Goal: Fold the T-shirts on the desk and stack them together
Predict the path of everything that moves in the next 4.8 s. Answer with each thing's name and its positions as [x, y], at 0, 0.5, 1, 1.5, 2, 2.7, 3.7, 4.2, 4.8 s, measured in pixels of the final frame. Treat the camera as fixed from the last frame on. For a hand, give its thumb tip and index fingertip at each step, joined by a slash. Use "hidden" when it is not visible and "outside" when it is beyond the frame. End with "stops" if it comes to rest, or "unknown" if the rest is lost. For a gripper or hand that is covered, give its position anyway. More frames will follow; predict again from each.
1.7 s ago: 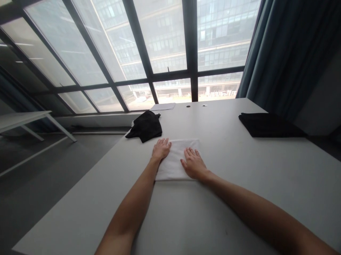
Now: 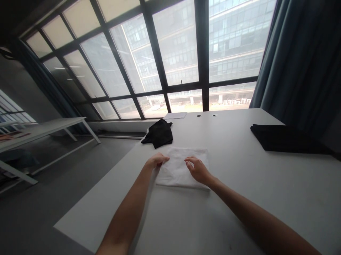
folded white T-shirt: hidden [182, 166] [189, 171] [191, 171] [198, 150] [243, 170] stops
right hand: [187, 162]/[183, 161] [184, 163]/[179, 162] [186, 153]/[185, 153] [187, 155]/[189, 149] [202, 131]/[201, 126] [259, 156]/[259, 150] [246, 155]/[242, 149] [252, 151]/[247, 145] [243, 157]/[243, 149]

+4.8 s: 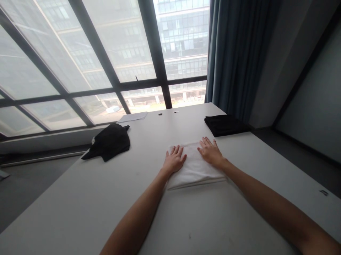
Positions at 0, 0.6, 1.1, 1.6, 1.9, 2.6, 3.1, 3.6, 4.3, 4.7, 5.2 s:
folded white T-shirt: [194, 165] [194, 165] [194, 165] [194, 165] [194, 165] [194, 165] [196, 162] [227, 123] [228, 119] [227, 122] [226, 122]
left hand: [186, 156]/[185, 149] [190, 156]/[188, 147] [183, 152]/[181, 145] [190, 162]/[189, 152] [193, 166]/[190, 155] [174, 161]/[172, 157] [174, 162]/[174, 150] [206, 124]/[199, 116] [214, 119]/[209, 113] [215, 122]/[208, 117] [213, 120]/[210, 116]
right hand: [198, 149]/[198, 142] [194, 146]/[193, 139] [202, 144]/[204, 139] [196, 154]/[194, 146] [197, 149]/[197, 142] [214, 152]/[217, 152] [211, 153]/[209, 150] [241, 117]/[237, 115] [239, 113]/[236, 112] [238, 117]/[236, 116] [235, 117]/[237, 116]

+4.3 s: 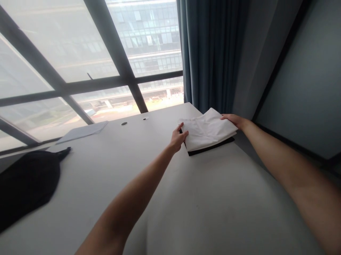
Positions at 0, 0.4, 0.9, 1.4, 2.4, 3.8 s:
left hand: [189, 131]/[183, 123] [190, 135]/[183, 127] [188, 132]/[185, 125] [187, 132]/[183, 125] [164, 147]/[162, 140] unknown
right hand: [220, 120]/[216, 118] [219, 124]/[217, 121] [216, 123]/[218, 122] [217, 120]/[218, 117] [187, 139]/[186, 132] [142, 208]/[146, 191]

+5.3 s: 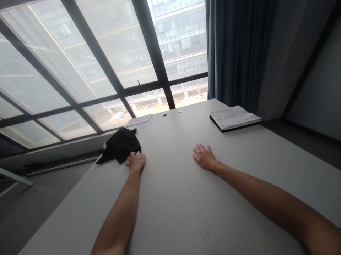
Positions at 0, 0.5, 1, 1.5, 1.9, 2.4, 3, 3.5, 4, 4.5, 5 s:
black Nike T-shirt: [122, 145] [124, 144] [135, 143] [149, 143] [177, 148] [178, 151] [184, 157] [186, 157] [188, 150] [185, 148] [184, 154]
left hand: [141, 154]/[140, 153] [141, 155]/[139, 152] [145, 151]/[144, 149] [167, 150]/[162, 148] [182, 155]/[184, 150] [176, 154]/[173, 151] [151, 190]/[155, 176] [145, 150]/[146, 151] [163, 151]/[165, 147] [167, 166]/[168, 158] [150, 190]/[154, 180]
right hand: [194, 155]/[193, 149] [194, 156]/[194, 149] [194, 155]/[193, 149] [194, 154]/[193, 148] [192, 156]/[191, 149] [194, 158]/[193, 150] [222, 156]/[211, 152] [210, 136]/[207, 136] [195, 145]/[197, 142] [198, 140]/[196, 139] [211, 172]/[207, 175]

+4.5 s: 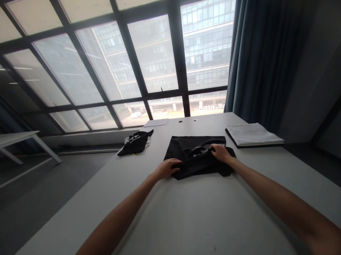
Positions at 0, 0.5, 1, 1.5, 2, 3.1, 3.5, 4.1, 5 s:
black Nike T-shirt: [197, 156] [197, 163] [198, 173] [196, 180] [198, 185] [196, 177] [201, 182] stops
left hand: [180, 169]/[182, 162] [165, 188]/[169, 180] [183, 177]/[186, 172] [154, 186]/[147, 177] [180, 202]/[186, 184] [196, 176]/[198, 165] [197, 181]/[200, 169] [201, 184]/[204, 172] [205, 193]/[207, 179]
right hand: [212, 151]/[210, 150] [226, 185]/[221, 187] [211, 177]/[207, 170] [247, 176]/[251, 179] [232, 192]/[230, 175] [219, 160]/[217, 153] [243, 169]/[240, 162] [247, 178]/[244, 167] [222, 146]/[215, 150]

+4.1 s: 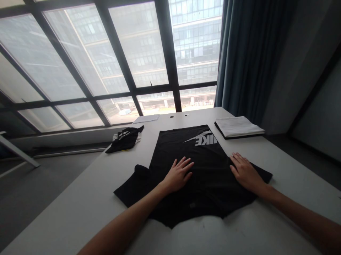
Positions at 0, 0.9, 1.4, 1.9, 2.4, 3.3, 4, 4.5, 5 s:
black Nike T-shirt: [193, 171] [191, 172] [190, 173] [189, 180] [191, 176] [191, 176] [191, 176] [189, 178] [186, 162]
left hand: [192, 174]/[194, 163] [195, 181]/[197, 169] [175, 163]/[173, 154] [174, 161]/[171, 153] [171, 137]/[173, 135] [166, 128]/[171, 126] [167, 142]/[169, 139] [166, 178]/[167, 166] [175, 166]/[177, 157]
right hand: [232, 165]/[230, 156] [211, 138]/[204, 142] [199, 152]/[199, 146] [199, 164]/[198, 155] [206, 128]/[201, 129] [195, 122]/[190, 123] [193, 138]/[191, 135] [209, 166]/[208, 157] [200, 159]/[199, 152]

